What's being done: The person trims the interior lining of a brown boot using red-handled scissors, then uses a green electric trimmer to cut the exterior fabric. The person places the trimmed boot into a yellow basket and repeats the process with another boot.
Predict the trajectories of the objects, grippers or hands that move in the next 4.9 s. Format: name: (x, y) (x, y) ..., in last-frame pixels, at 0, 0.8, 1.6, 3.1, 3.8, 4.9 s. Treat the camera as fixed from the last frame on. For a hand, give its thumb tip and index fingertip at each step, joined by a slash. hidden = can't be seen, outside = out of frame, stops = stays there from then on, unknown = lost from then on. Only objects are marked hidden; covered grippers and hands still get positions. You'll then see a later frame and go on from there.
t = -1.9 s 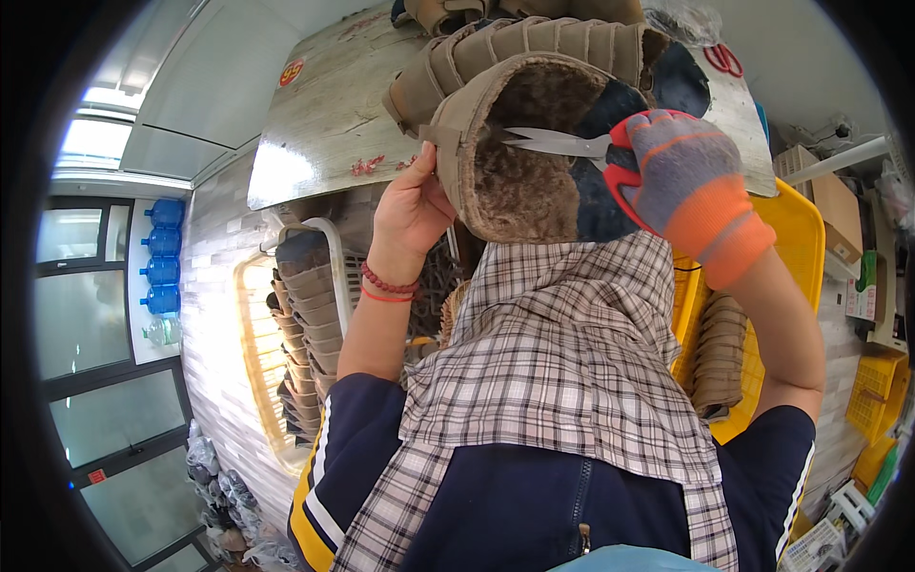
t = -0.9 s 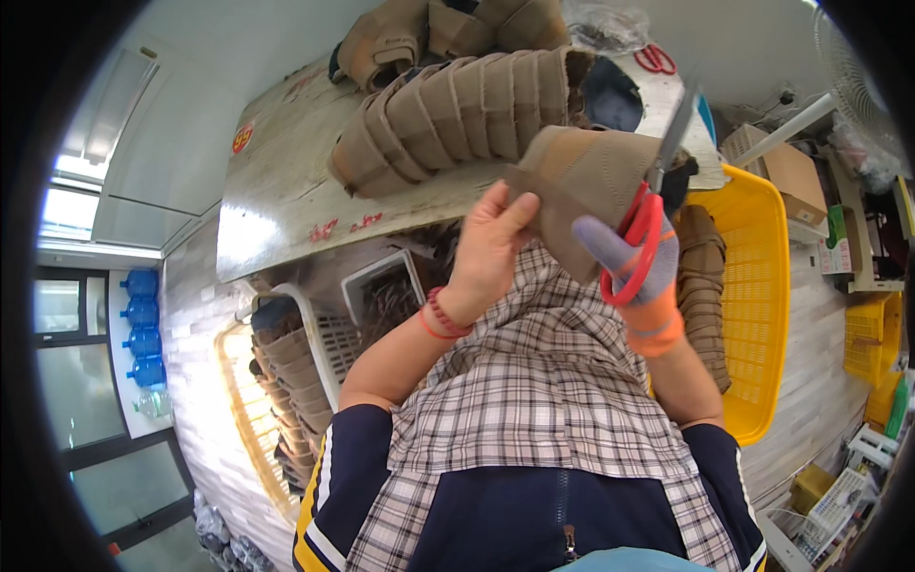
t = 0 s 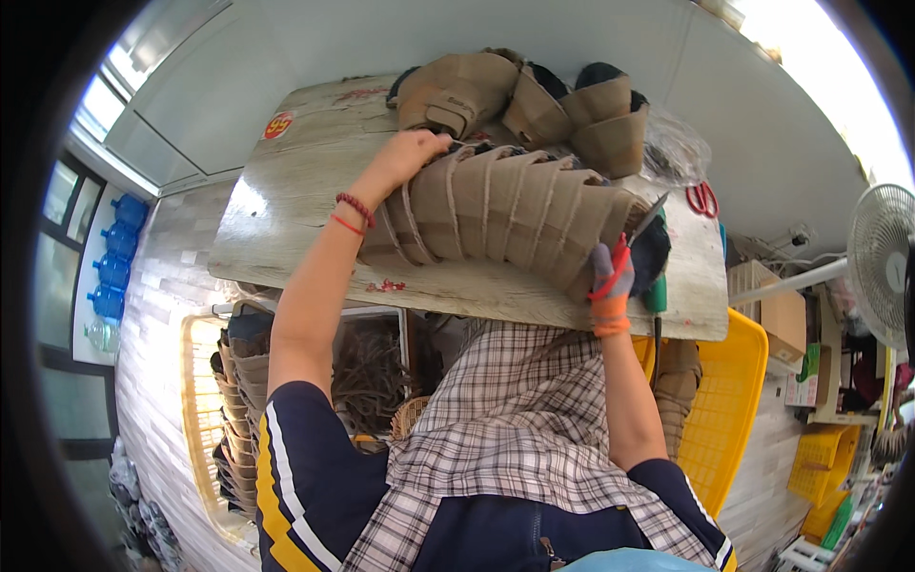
red-handled scissors: (628, 243) (653, 317) (678, 356) (681, 381) (645, 356) (673, 432)
brown fur-lined boot upper: (455, 90) (434, 90) (484, 321) (591, 405) (582, 397) (626, 427)
left hand: (435, 137)/(433, 142) (385, 125)/(378, 125) (373, 274)/(379, 233) (505, 349)/(531, 320) (495, 360)/(517, 356) (580, 449)/(593, 435)
right hand: (599, 245)/(604, 235) (645, 318)/(627, 310) (663, 373)/(683, 347) (647, 393)/(674, 375) (641, 373)/(654, 357) (638, 445)/(638, 413)

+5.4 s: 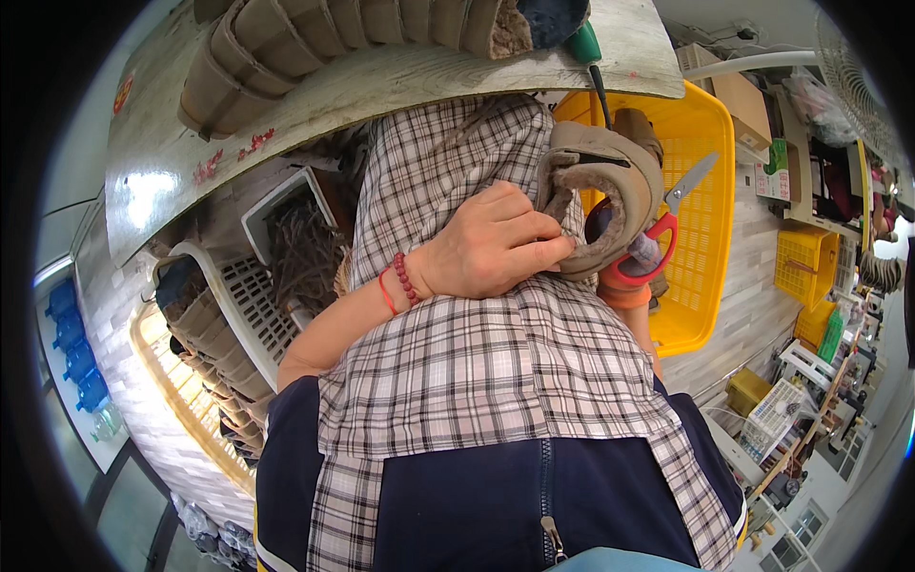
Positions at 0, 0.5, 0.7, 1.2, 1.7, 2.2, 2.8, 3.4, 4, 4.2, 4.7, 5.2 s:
red-handled scissors: (671, 210) (692, 208) (696, 193) (693, 35) outside (584, 13) (726, 107) (522, 186) (462, 206) (456, 207) (531, 212) (513, 221)
brown fur-lined boot upper: (600, 193) (611, 179) (608, 176) (650, 18) outside (508, 4) stops
brown fur-lined boot upper: outside outside outside outside outside outside hidden (454, 198) (438, 202) (437, 201) (451, 201) (449, 202)
stack of nested brown boot uppers: (329, 29) (329, 29) (329, 29) outside outside (234, 92) stops
left hand: (553, 263)/(562, 248) (544, 260)/(549, 239) (475, 176)/(477, 146) outside outside outside unknown
right hand: (638, 229)/(620, 194) (640, 243)/(633, 188) (635, 214)/(643, 155) (614, 22)/(647, 11) outside (575, 14)/(540, 15) (697, 124)/(679, 84) (542, 195)/(548, 169) (496, 196)/(492, 189) (491, 197)/(487, 191) (548, 226)/(552, 196) (535, 232)/(539, 209)

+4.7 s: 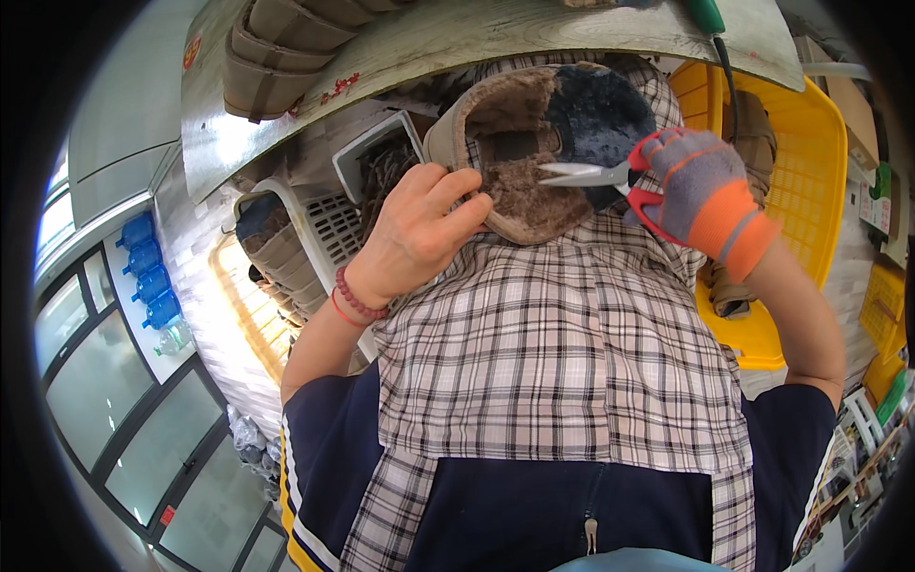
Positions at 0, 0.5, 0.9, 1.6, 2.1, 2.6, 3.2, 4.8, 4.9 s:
red-handled scissors: (623, 174) (603, 182) (655, 137) (780, 36) outside outside (755, 45) (627, 167) (628, 166)
brown fur-lined boot upper: (536, 150) (533, 151) (536, 150) (685, 35) outside outside outside stops
stack of nested brown boot uppers: (297, 36) (297, 36) (297, 36) (297, 36) outside outside stops
left hand: (473, 224)/(483, 204) (478, 224)/(487, 203) (477, 230)/(485, 208) (649, 165)/(687, 149) outside unknown
right hand: (640, 192)/(647, 160) (626, 197)/(633, 173) (630, 186)/(649, 152) (712, 52)/(725, 33) outside outside (742, 44)/(719, 32) (652, 186)/(659, 157) (654, 186)/(661, 157)

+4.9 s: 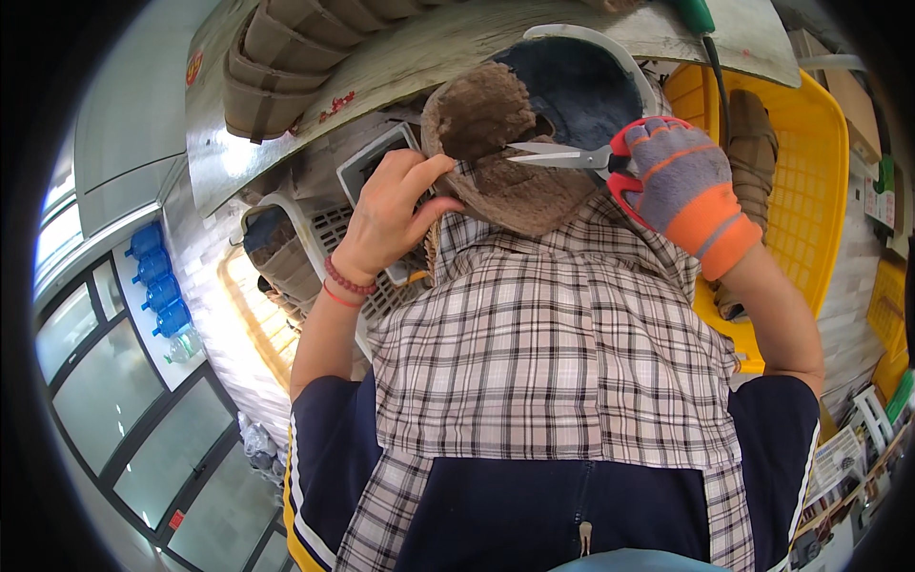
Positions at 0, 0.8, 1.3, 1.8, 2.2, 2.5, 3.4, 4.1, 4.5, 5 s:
red-handled scissors: (603, 159) (567, 138) outside outside outside outside outside outside outside outside
brown boot upper with white-edged toe: (532, 136) (651, 111) outside outside outside outside outside outside outside outside
left hand: (455, 206)/(452, 163) (504, 118)/(520, 64) outside outside outside stops
right hand: (629, 175)/(633, 147) (537, 136)/(561, 113) outside outside outside outside outside outside outside outside

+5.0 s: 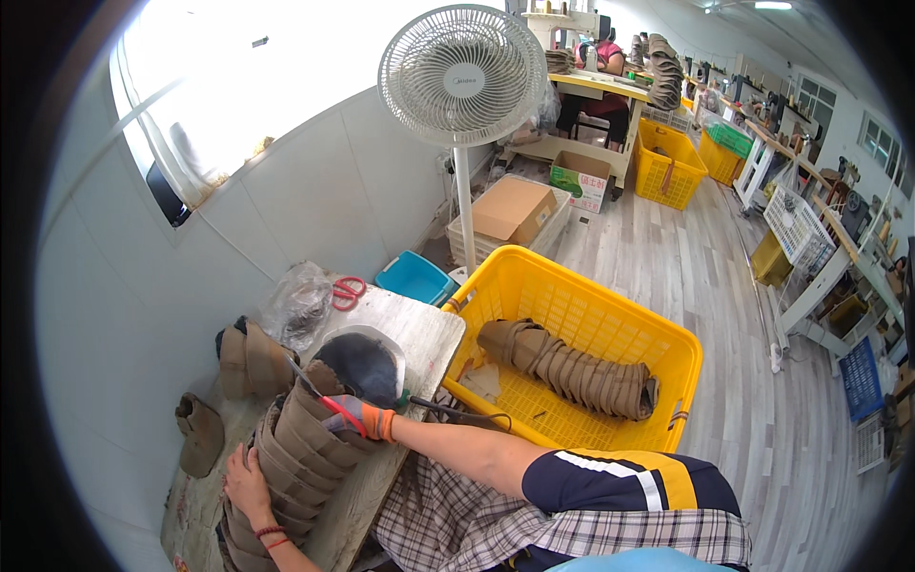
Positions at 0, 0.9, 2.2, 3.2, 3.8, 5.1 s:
red-handled scissors: (322, 396) (302, 410) (351, 404) (472, 510) (472, 523) (462, 539)
brown boot upper with white-edged toe: (343, 380) (325, 386) (317, 407) stops
brown fur-lined boot upper: (233, 357) hidden (213, 367) (434, 546) (447, 543) (443, 548)
stack of nested brown boot uppers: (283, 469) (286, 477) outside stops
right hand: (320, 425)/(306, 410) (304, 436)/(306, 435) (346, 422)/(336, 414) (487, 511)/(473, 500) (489, 520)/(474, 504) (482, 527)/(459, 517)

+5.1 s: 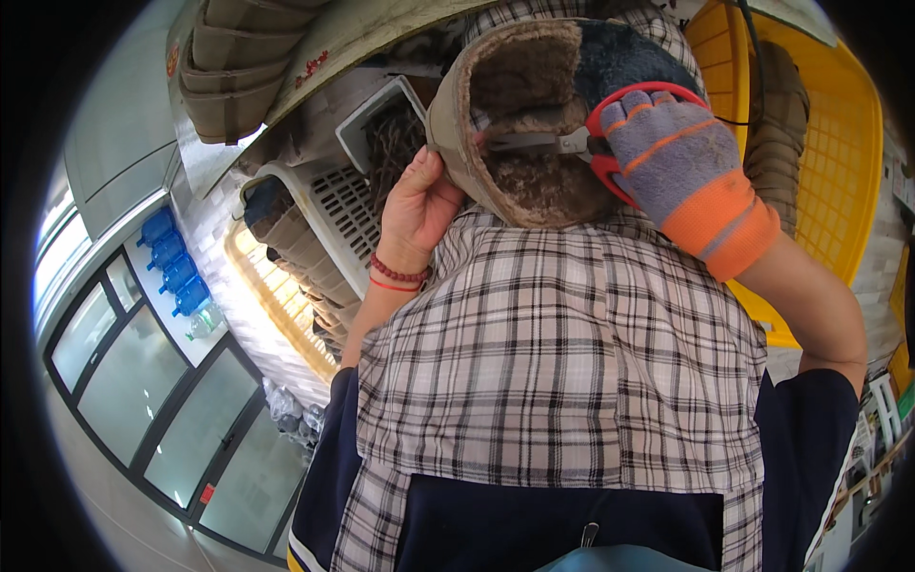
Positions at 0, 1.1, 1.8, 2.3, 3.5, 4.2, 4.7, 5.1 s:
red-handled scissors: (583, 142) hidden hidden hidden (685, 81) (673, 80) (648, 89) (670, 78)

